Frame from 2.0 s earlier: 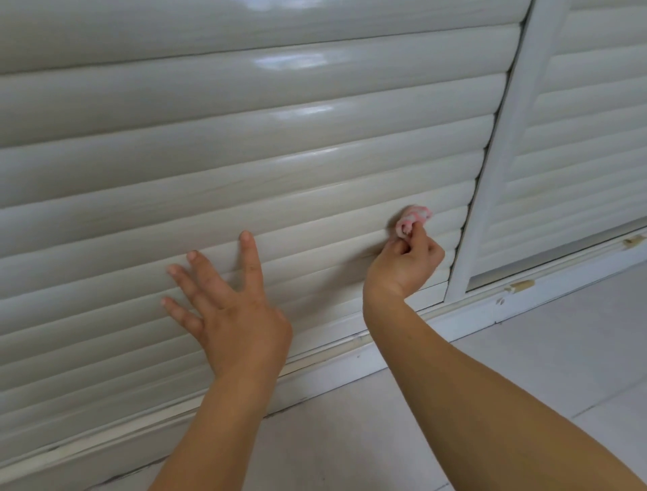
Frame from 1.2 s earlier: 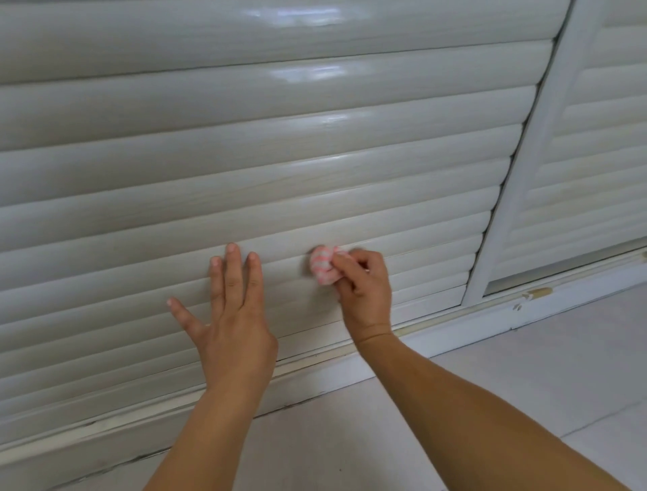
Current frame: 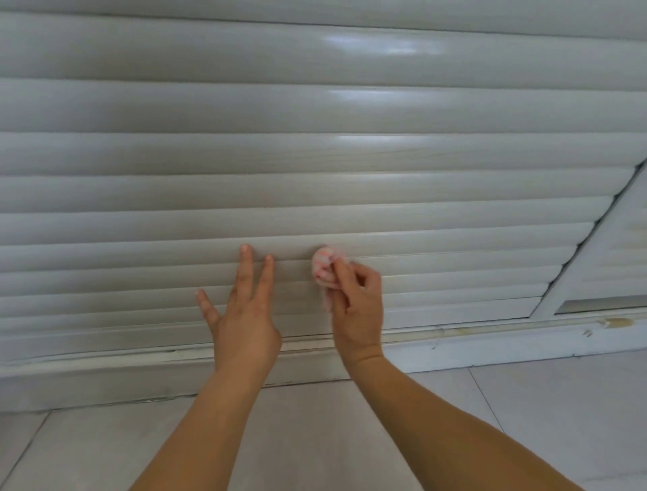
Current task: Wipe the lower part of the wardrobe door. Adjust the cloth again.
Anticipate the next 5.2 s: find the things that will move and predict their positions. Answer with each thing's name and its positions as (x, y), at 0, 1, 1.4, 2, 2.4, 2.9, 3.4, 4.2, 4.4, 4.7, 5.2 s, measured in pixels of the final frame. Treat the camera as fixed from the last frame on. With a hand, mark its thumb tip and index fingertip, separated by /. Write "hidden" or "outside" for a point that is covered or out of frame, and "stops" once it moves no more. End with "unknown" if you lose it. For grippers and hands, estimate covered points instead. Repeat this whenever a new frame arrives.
pink and white zigzag cloth: (328, 267) (230, 281) (337, 290) (238, 294) (202, 285) (137, 268) (82, 288) (280, 251) (315, 224) (378, 121) outside
left hand: (256, 322)/(263, 246) (213, 336)/(201, 275) (230, 344)/(210, 289) (195, 382)/(189, 324) (178, 368)/(169, 313) (153, 364)/(136, 317) (115, 377)/(92, 338) (161, 300)/(181, 264) (212, 262)/(234, 227) (289, 133)/(310, 99) outside
right hand: (340, 271)/(335, 262) (242, 281)/(238, 275) (334, 295)/(340, 285) (234, 292)/(244, 285) (205, 289)/(207, 273) (159, 262)/(143, 249) (107, 283)/(93, 272) (300, 255)/(279, 232) (334, 231)/(312, 206) (400, 131)/(384, 83) outside

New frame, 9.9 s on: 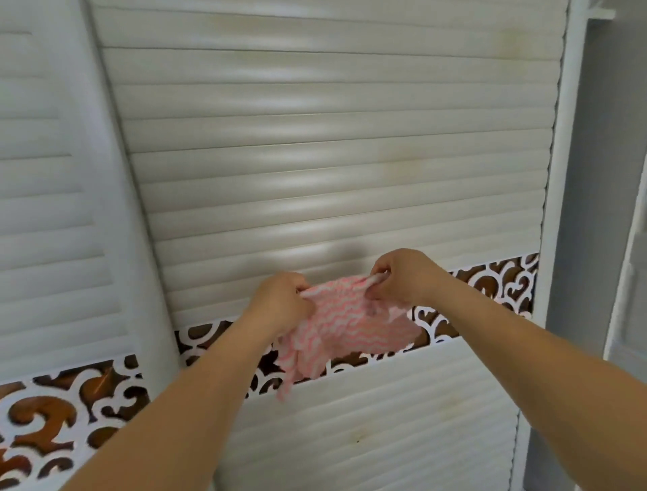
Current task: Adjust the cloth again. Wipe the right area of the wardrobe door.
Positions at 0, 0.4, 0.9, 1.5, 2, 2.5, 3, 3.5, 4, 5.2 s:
pink and white zigzag cloth: (342, 324) (394, 299) (377, 243) (307, 133) outside outside outside outside outside outside
left hand: (311, 306)/(309, 306) (350, 229)/(380, 264) (370, 235)/(360, 231) (299, 115)/(289, 107) outside outside outside outside outside outside
right hand: (370, 288)/(374, 290) (371, 276)/(368, 275) (384, 222)/(365, 226) (317, 108)/(332, 102) outside outside outside outside outside outside

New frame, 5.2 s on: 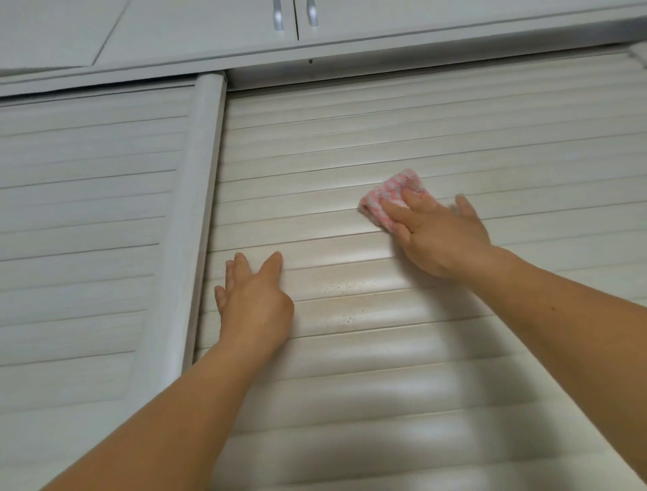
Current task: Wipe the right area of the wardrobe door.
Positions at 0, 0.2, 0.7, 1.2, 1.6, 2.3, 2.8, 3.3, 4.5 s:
pink and white zigzag cloth: (391, 198) (422, 196) (341, 213) (443, 190) (529, 181) (458, 180) (513, 163) (508, 165) (452, 163)
left hand: (258, 294)/(270, 243) (259, 300)/(269, 241) (259, 298)/(270, 243) (353, 253)/(365, 201) (418, 240)/(426, 194) (414, 237)/(411, 177) (416, 238)/(420, 176) (415, 238)/(415, 176) (414, 237)/(409, 182)
right hand: (390, 216)/(378, 191) (409, 217)/(409, 193) (340, 233)/(328, 207) (430, 212)/(424, 185) (523, 199)/(508, 178) (445, 205)/(434, 178) (512, 176)/(500, 162) (511, 164)/(501, 163) (444, 177)/(429, 161)

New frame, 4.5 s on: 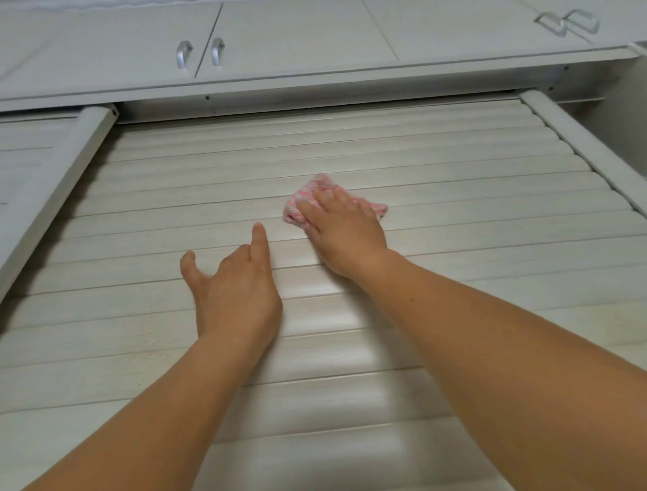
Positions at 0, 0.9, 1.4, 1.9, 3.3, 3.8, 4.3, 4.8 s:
pink and white zigzag cloth: (315, 200) (367, 188) (487, 177) (583, 176) (512, 232) (565, 240) outside outside
left hand: (246, 281)/(250, 220) (343, 251)/(342, 187) (387, 242)/(369, 187) (426, 237)/(409, 186) (413, 285)/(397, 220) (461, 286)/(449, 224) (466, 290)/(449, 231) (470, 291)/(454, 235)
right hand: (302, 215)/(296, 198) (364, 204)/(351, 184) (489, 190)/(476, 166) (573, 191)/(572, 171) (494, 257)/(484, 227) (578, 261)/(548, 233) outside outside

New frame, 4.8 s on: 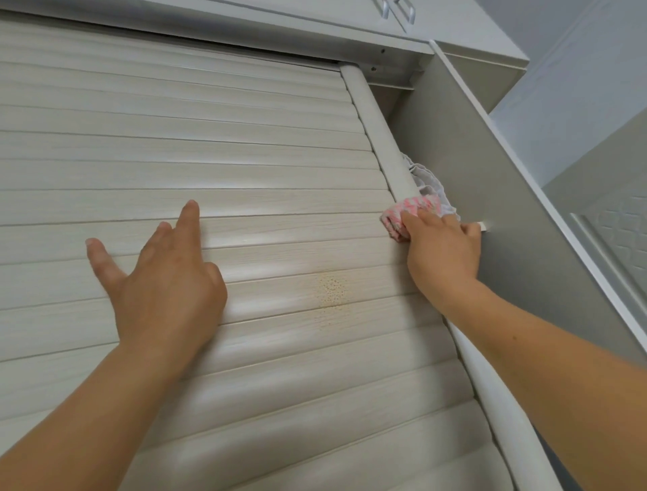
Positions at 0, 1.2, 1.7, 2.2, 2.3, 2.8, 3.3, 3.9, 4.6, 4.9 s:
pink and white zigzag cloth: (409, 215) (452, 304) (420, 242) (444, 293) (458, 323) (404, 267) (271, 277) (381, 267) (364, 273) (249, 289)
left hand: (192, 260)/(185, 199) (203, 283)/(194, 218) (213, 317)/(211, 246) (220, 331)/(218, 265) (223, 340)/(221, 273) (209, 344)/(209, 265) (201, 349)/(199, 262) (147, 374)/(163, 275) (135, 392)/(159, 304) (86, 387)/(102, 276)
right hand: (428, 236)/(407, 223) (483, 338)/(445, 309) (447, 267)/(417, 258) (467, 322)/(440, 298) (482, 362)/(452, 332) (417, 289)/(403, 270) (277, 302)/(262, 274) (403, 287)/(383, 276) (376, 274)/(368, 269) (254, 285)/(259, 279)

